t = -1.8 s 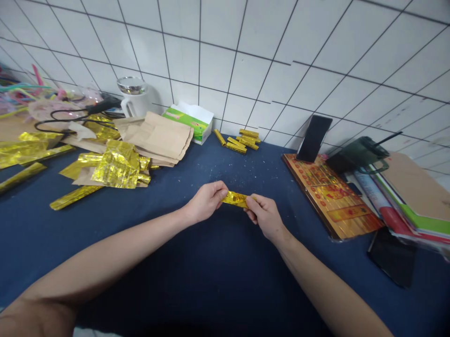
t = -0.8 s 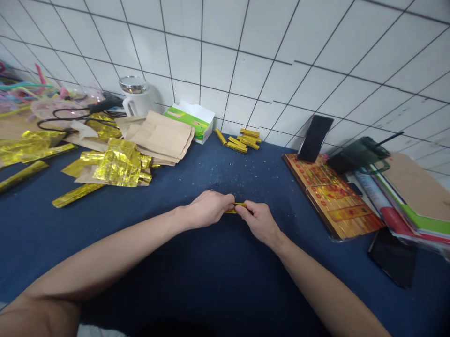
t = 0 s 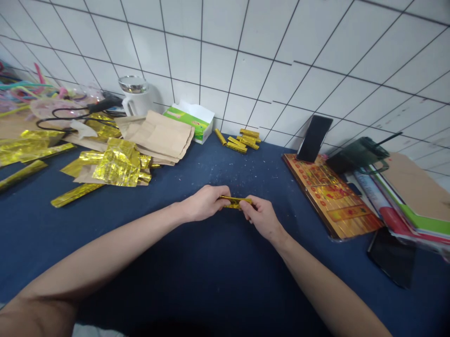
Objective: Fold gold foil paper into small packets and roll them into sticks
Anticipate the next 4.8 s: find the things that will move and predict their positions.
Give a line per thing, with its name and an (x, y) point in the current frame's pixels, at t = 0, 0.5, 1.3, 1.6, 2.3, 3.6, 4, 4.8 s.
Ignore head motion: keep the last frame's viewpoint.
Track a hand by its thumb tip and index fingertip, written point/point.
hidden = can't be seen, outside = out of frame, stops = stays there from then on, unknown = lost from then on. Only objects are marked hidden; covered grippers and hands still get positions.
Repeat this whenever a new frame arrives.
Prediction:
small folded gold foil paper: (235, 202) (236, 198) (233, 198) (241, 189) (239, 197) stops
left hand: (228, 201)/(227, 206) (225, 193)/(224, 199) (225, 191)/(228, 185) (228, 189)/(227, 174) (225, 196)/(226, 197) (222, 197)/(224, 197) (222, 196)/(223, 198) (223, 203)/(226, 205)
right hand: (240, 202)/(243, 214) (246, 197)/(248, 210) (237, 211)/(233, 218) (246, 201)/(243, 204) (248, 206)/(247, 200) (249, 205)/(245, 206) (248, 204)/(245, 207) (246, 206)/(243, 209)

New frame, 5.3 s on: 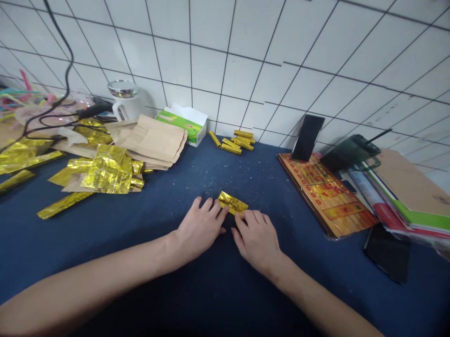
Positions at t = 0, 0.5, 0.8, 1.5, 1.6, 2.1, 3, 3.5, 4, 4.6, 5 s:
small folded gold foil paper: (233, 203) (233, 205) (233, 206) (233, 210) (233, 212) (227, 214) (225, 211) (222, 213) (230, 212) (237, 212) (235, 213)
left hand: (223, 227)/(229, 206) (222, 226)/(228, 207) (225, 229)/(227, 206) (227, 221)/(229, 208) (231, 227)/(229, 210) (215, 220)/(230, 206) (221, 227)/(224, 212) (212, 233)/(218, 220) (220, 245)/(231, 224) (232, 258)/(239, 227) (232, 258)/(239, 230)
right hand: (235, 226)/(234, 217) (232, 241)/(226, 225) (232, 243)/(227, 227) (236, 237)/(227, 226) (250, 215)/(238, 208) (243, 206)/(233, 202) (232, 222)/(226, 206) (234, 214)/(228, 203) (235, 210)/(229, 199) (235, 213)/(230, 202) (233, 211)/(229, 203)

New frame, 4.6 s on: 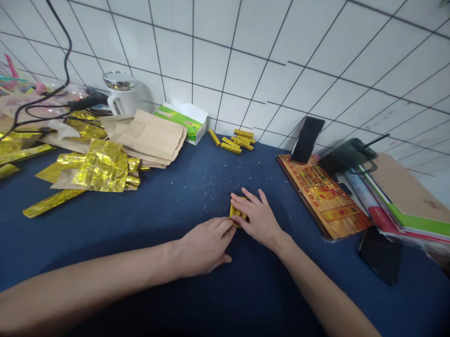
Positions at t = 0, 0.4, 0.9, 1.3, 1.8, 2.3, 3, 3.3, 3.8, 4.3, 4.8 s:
small folded gold foil paper: (236, 213) (234, 214) (235, 214) (235, 214) (237, 213) (230, 213) (225, 213) stops
left hand: (230, 260)/(238, 229) (230, 261)/(238, 232) (230, 260)/(238, 233) (228, 259)/(235, 237) (228, 257)/(233, 239) (218, 226)/(216, 224) (213, 225)/(216, 223) (219, 230)/(220, 219) (215, 221)/(215, 221) (216, 213)/(215, 219) (214, 210)/(214, 216)
right hand: (234, 214)/(229, 203) (232, 212)/(228, 204) (231, 213)/(228, 202) (232, 203)/(233, 199) (233, 194)/(236, 197) (242, 207)/(240, 210) (238, 225)/(230, 214) (233, 227)/(227, 211) (240, 219)/(232, 218) (238, 211)/(233, 215) (236, 208)/(236, 210)

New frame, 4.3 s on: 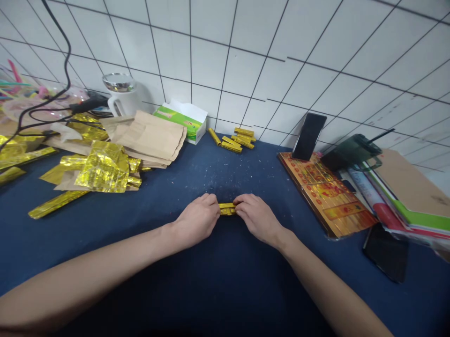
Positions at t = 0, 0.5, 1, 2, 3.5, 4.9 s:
left hand: (217, 212)/(216, 218) (216, 209)/(216, 215) (215, 208)/(215, 213) (221, 225)/(224, 210) unknown

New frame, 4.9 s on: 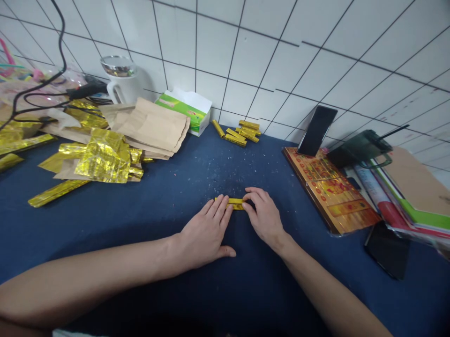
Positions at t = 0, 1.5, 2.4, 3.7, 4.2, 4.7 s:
left hand: (237, 254)/(232, 207) (222, 239)/(224, 198) (222, 197)/(220, 194) (226, 252)/(232, 206) (221, 267)/(230, 213) (218, 263)/(228, 213)
right hand: (246, 203)/(242, 202) (231, 241)/(236, 208) (230, 241)/(236, 207) (243, 225)/(237, 201) (242, 210)/(237, 190) (231, 224)/(231, 193)

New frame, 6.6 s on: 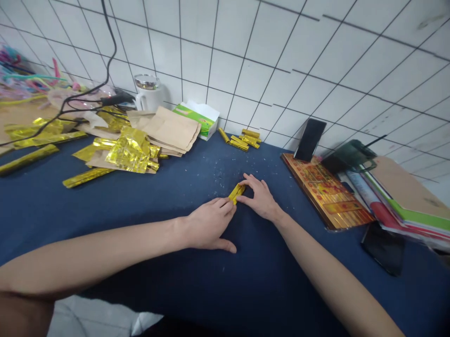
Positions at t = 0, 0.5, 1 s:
right hand: (236, 197)/(238, 184) (237, 190)/(240, 172) (239, 183)/(239, 172)

